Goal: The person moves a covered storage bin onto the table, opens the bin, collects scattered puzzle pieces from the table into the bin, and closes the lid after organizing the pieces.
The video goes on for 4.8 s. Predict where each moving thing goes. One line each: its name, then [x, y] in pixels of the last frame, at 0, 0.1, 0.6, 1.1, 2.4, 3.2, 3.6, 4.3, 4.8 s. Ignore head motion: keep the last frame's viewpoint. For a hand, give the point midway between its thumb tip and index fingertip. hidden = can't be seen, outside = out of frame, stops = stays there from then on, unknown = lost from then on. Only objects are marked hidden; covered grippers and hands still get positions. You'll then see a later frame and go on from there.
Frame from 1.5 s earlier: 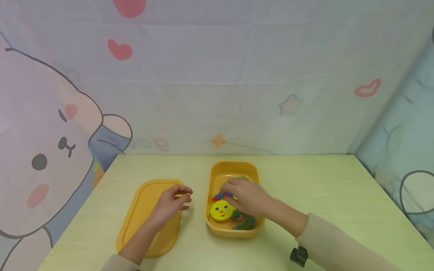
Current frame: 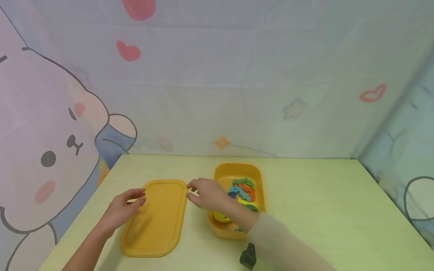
yellow plastic bin lid: [155, 217] [155, 217] [155, 217] [155, 217] [154, 216] [150, 211] [148, 206] [156, 201] [164, 196]
left hand: [149, 190] [146, 190] [135, 196] [135, 202] [135, 206] [129, 204] [128, 199] [135, 192] [144, 187]
right hand: [188, 189] [185, 191] [177, 198] [179, 208] [176, 207] [176, 199] [178, 192] [186, 189] [193, 186]

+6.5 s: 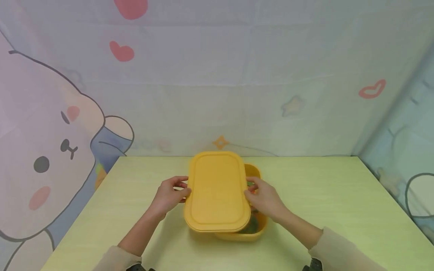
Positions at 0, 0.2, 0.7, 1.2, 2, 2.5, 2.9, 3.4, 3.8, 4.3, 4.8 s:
yellow plastic bin lid: [217, 190] [224, 191] [233, 190] [237, 194] [237, 197] stops
left hand: [191, 181] [197, 180] [206, 180] [210, 183] [209, 187] [208, 187] [209, 188] [211, 196] [211, 199] [211, 196] [213, 188]
right hand: [242, 183] [247, 183] [256, 183] [260, 187] [260, 191] [259, 191] [258, 191] [256, 198] [255, 201] [255, 198] [254, 185]

